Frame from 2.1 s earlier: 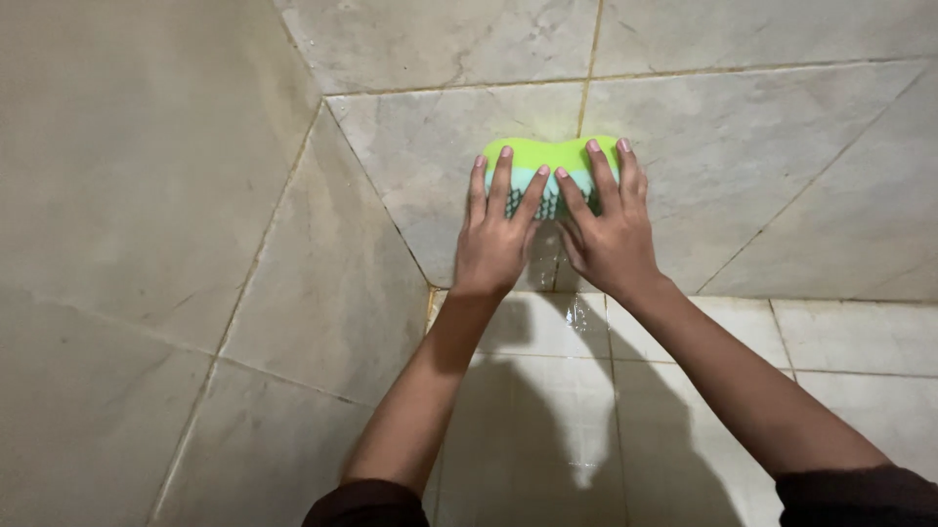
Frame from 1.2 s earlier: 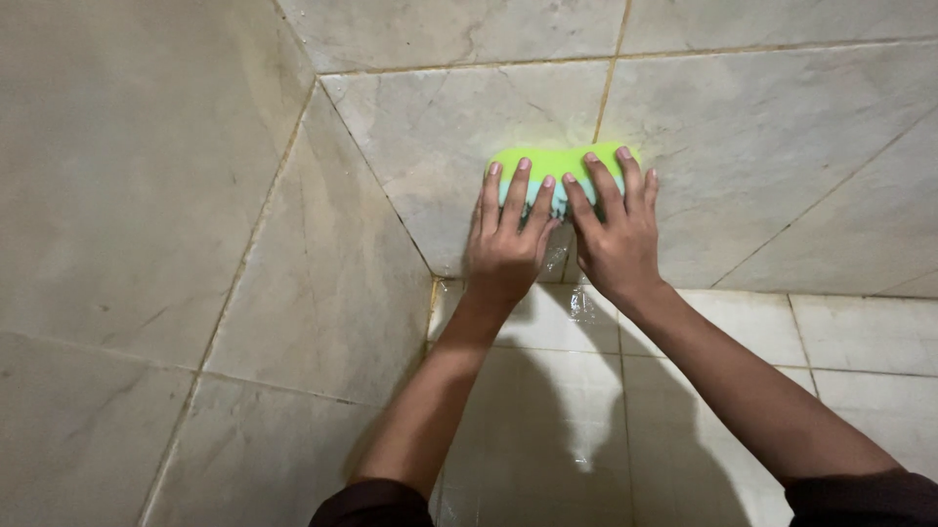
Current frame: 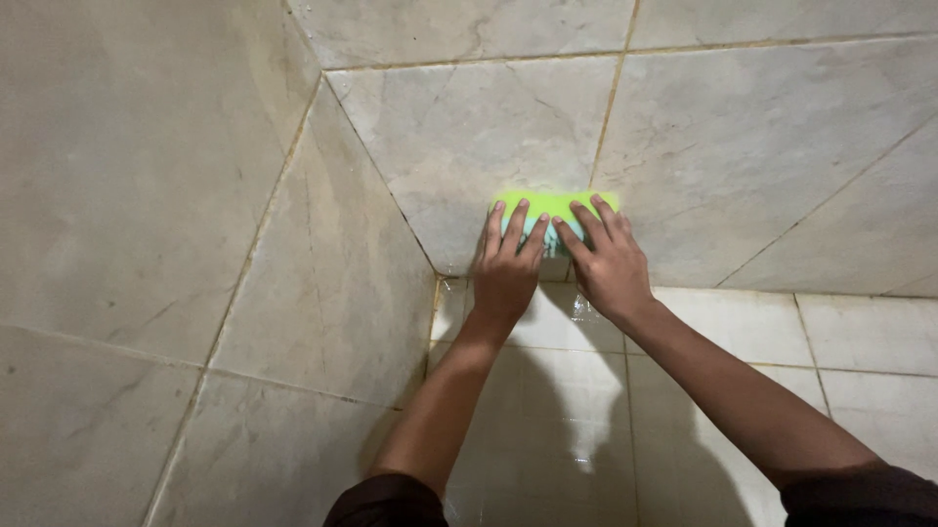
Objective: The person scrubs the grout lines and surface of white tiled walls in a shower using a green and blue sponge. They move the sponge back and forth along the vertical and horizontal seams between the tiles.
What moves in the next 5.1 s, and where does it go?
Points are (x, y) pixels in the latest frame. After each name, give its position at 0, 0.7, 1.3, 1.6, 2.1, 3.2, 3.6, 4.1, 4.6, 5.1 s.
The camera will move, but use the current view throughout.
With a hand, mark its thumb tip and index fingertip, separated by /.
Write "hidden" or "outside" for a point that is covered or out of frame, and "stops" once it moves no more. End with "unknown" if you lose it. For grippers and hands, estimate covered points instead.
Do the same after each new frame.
green and blue sponge: (553, 217) (551, 239) (549, 227) (555, 188) (557, 159) (534, 169) (514, 192) (512, 213) (519, 225) (524, 235)
left hand: (540, 243)/(544, 216) (538, 265)/(544, 235) (535, 247)/(538, 224) (540, 216)/(545, 189) (534, 193)/(544, 148) (496, 211)/(516, 160) (479, 231)/(493, 186) (470, 250)/(490, 209) (487, 263)/(504, 223) (500, 263)/(510, 233)
right hand: (581, 257)/(557, 218) (568, 259)/(555, 237) (572, 253)/(558, 230) (579, 218)/(571, 193) (589, 214)/(554, 162) (561, 209)/(532, 170) (538, 227)/(507, 193) (537, 244)/(502, 215) (531, 252)/(511, 233) (539, 265)/(522, 241)

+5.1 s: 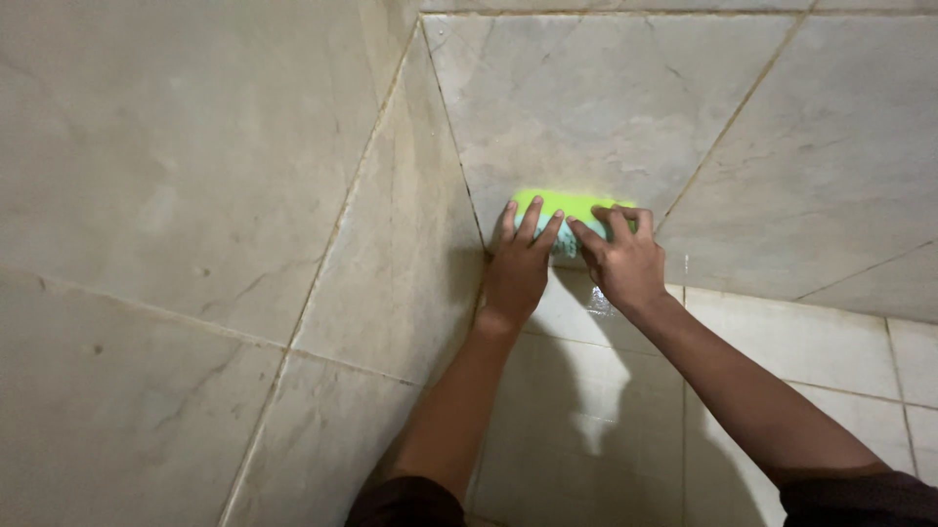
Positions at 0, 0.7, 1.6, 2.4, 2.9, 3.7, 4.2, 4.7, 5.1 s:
green and blue sponge: (573, 218) (571, 183) (619, 156) (600, 197) (599, 214) (588, 225) (584, 234) (603, 201) (634, 165)
left hand: (543, 245)/(561, 214) (532, 214)/(554, 176) (585, 198)/(611, 149) (559, 235)/(588, 193) (563, 237)/(589, 209) (553, 249)/(578, 220) (547, 258)/(576, 228) (581, 227)/(598, 198) (602, 198)/(626, 152)
right hand: (585, 250)/(571, 224) (592, 219)/(581, 188) (640, 198)/(644, 149) (635, 228)/(611, 193) (622, 240)/(610, 213) (618, 262)/(597, 222) (610, 259)/(595, 232) (632, 228)/(625, 204) (642, 213)/(647, 163)

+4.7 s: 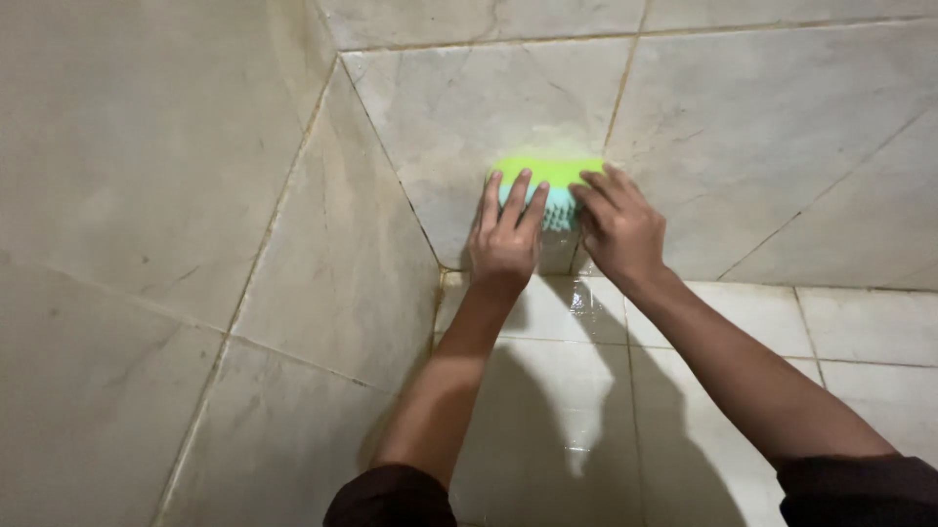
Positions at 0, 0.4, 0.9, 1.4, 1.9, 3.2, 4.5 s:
green and blue sponge: (553, 189) (570, 151) (571, 161) (575, 173) (569, 184) (557, 209) (582, 186)
left hand: (536, 214)/(545, 186) (547, 185)/(559, 139) (557, 209)/(561, 156) (562, 216)/(567, 169) (553, 216)/(560, 180) (542, 236)/(546, 206) (558, 215)/(574, 178)
right hand: (583, 211)/(573, 189) (586, 194)/(579, 147) (583, 202)/(576, 160) (588, 207)/(581, 171) (596, 226)/(575, 182) (580, 233)/(562, 208) (607, 210)/(594, 184)

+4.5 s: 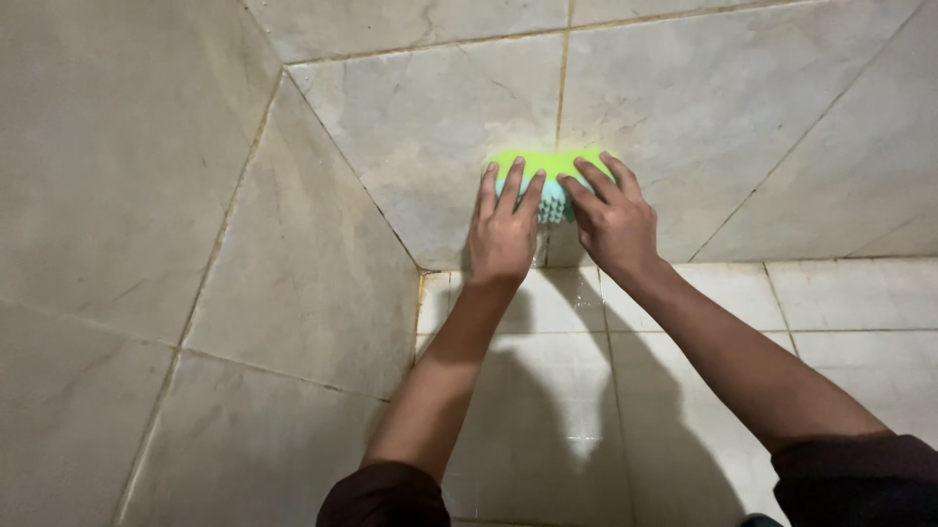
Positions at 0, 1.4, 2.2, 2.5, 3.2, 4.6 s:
green and blue sponge: (551, 181) (538, 217) (529, 218) (526, 216) (600, 207) (696, 208)
left hand: (530, 212)/(542, 174) (521, 235)/(531, 212) (511, 255)/(514, 207) (518, 264)/(501, 210) (569, 234)/(580, 204) (651, 244)/(664, 191)
right hand: (578, 204)/(561, 179) (562, 237)/(546, 217) (568, 240)/(542, 208) (564, 245)/(532, 217) (627, 231)/(622, 208) (729, 229)/(730, 209)

